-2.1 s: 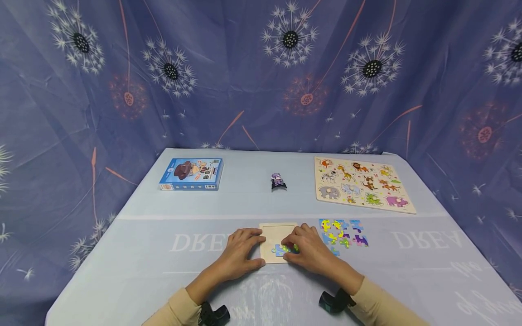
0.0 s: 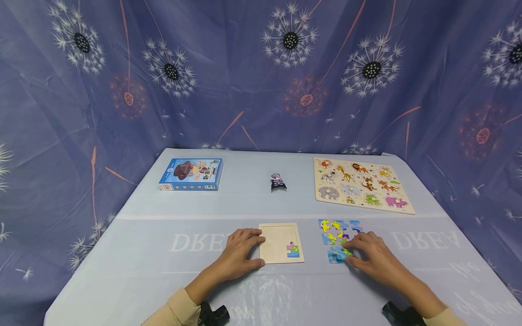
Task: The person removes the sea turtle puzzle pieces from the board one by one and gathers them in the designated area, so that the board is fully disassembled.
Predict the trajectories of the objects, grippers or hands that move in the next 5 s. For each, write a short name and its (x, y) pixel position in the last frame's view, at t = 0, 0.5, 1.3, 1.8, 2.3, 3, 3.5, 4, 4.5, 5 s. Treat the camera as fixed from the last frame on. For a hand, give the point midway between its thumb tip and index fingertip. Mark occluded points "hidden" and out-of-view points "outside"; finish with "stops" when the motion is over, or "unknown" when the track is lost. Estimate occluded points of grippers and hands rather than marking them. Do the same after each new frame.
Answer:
right hand: (348, 257) (354, 260) (355, 260) (344, 257) (317, 254) (296, 254) stops

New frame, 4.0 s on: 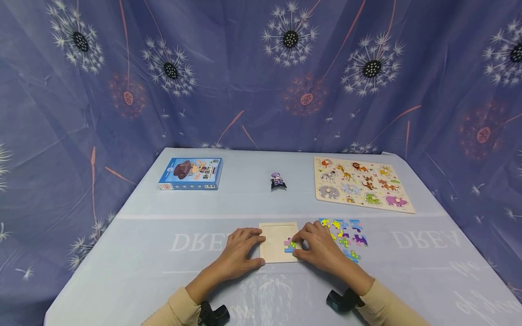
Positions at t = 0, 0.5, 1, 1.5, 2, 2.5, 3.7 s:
pink, green and blue puzzle corner piece: (290, 246) (291, 247) (294, 247) (319, 243) (350, 249) (366, 256) (367, 257)
right hand: (294, 251) (294, 252) (298, 250) (324, 249) (356, 255) (374, 261) (375, 261)

